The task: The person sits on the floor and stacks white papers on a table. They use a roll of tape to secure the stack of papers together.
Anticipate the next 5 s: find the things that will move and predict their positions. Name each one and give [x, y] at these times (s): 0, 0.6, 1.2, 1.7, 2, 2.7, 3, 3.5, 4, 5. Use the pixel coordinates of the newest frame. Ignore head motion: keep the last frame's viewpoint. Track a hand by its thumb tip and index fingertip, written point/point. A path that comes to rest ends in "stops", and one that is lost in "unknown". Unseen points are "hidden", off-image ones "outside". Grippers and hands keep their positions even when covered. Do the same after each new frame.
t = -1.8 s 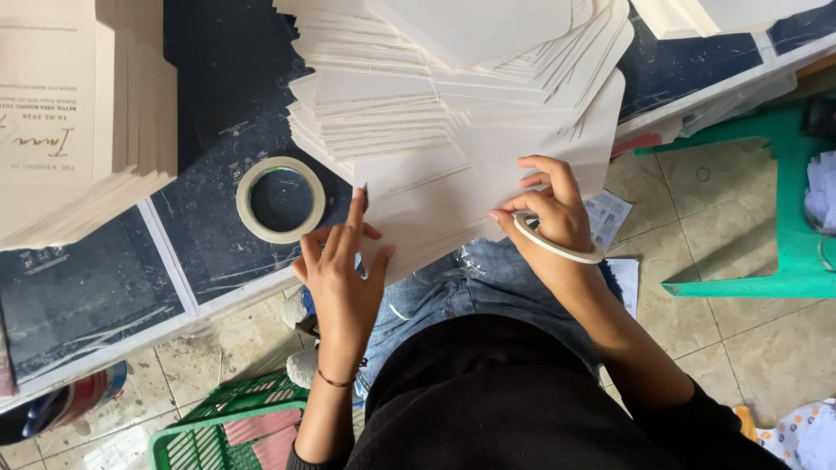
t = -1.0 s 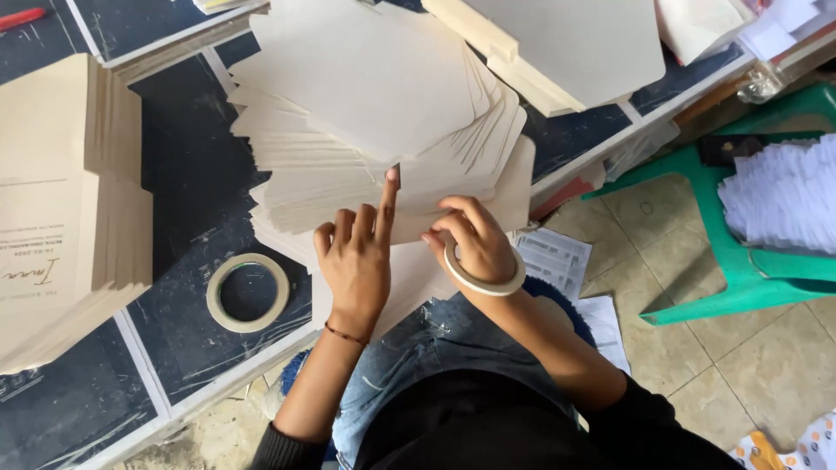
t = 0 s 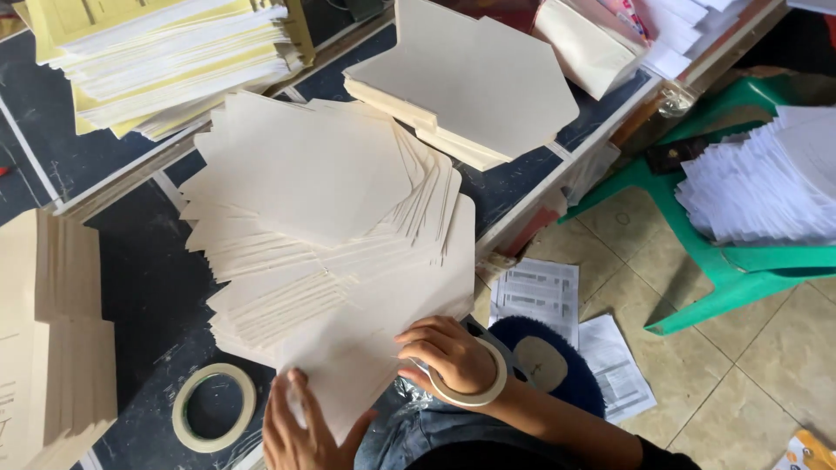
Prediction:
thin white tape roll: [466, 372] [473, 373] [470, 374] [469, 373] [466, 371] [475, 358] [427, 374] [392, 400] [434, 355] [443, 320]
left hand: [380, 409]/[291, 372] [355, 412]/[290, 387] [351, 410]/[289, 387] [350, 411]/[282, 393] [347, 414]/[285, 395] [361, 408]/[284, 390] [299, 399]/[232, 372] [304, 416]/[251, 383] [322, 411]/[260, 378] [303, 309]/[328, 267]
right hand: [396, 368]/[403, 355] [405, 364]/[410, 351] [399, 380]/[406, 353] [400, 377]/[405, 352] [401, 375]/[403, 349] [402, 352]/[407, 330] [363, 370]/[357, 367] [332, 406]/[331, 406] [374, 357]/[385, 352] [390, 299]/[389, 301]

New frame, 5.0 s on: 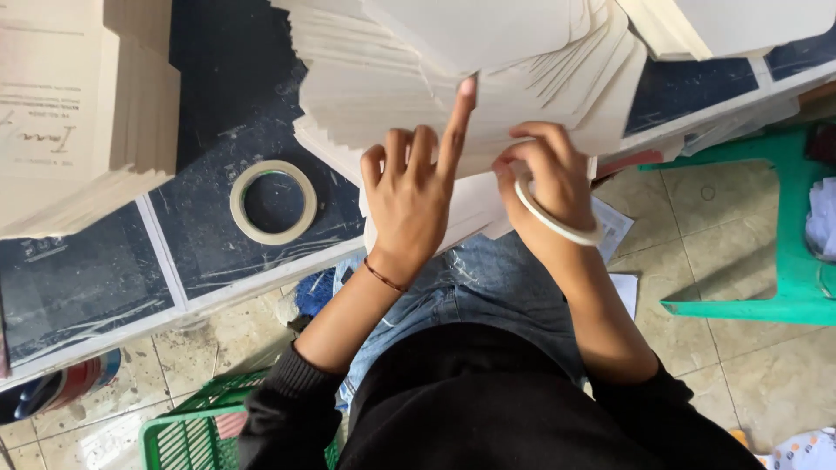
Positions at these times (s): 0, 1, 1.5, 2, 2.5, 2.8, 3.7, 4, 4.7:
thin white tape roll: [558, 213] [454, 272] [546, 227] [558, 223] [546, 230] [526, 254] [560, 232] [562, 234] [555, 222]
left hand: [406, 137]/[470, 93] [366, 253]/[346, 201] [379, 255]/[348, 203] [420, 187]/[444, 145] [450, 210]/[465, 182] [404, 220]/[419, 181] [396, 269]/[364, 219] [486, 244]/[481, 173] [439, 222]/[466, 191]
right hand: [504, 167]/[506, 168] [393, 253]/[393, 250] [478, 207]/[490, 204] [490, 182]/[503, 182] [485, 190]/[489, 192] [465, 228]/[465, 223] [495, 213]/[509, 214] [502, 205]/[512, 203] [499, 188]/[505, 180]

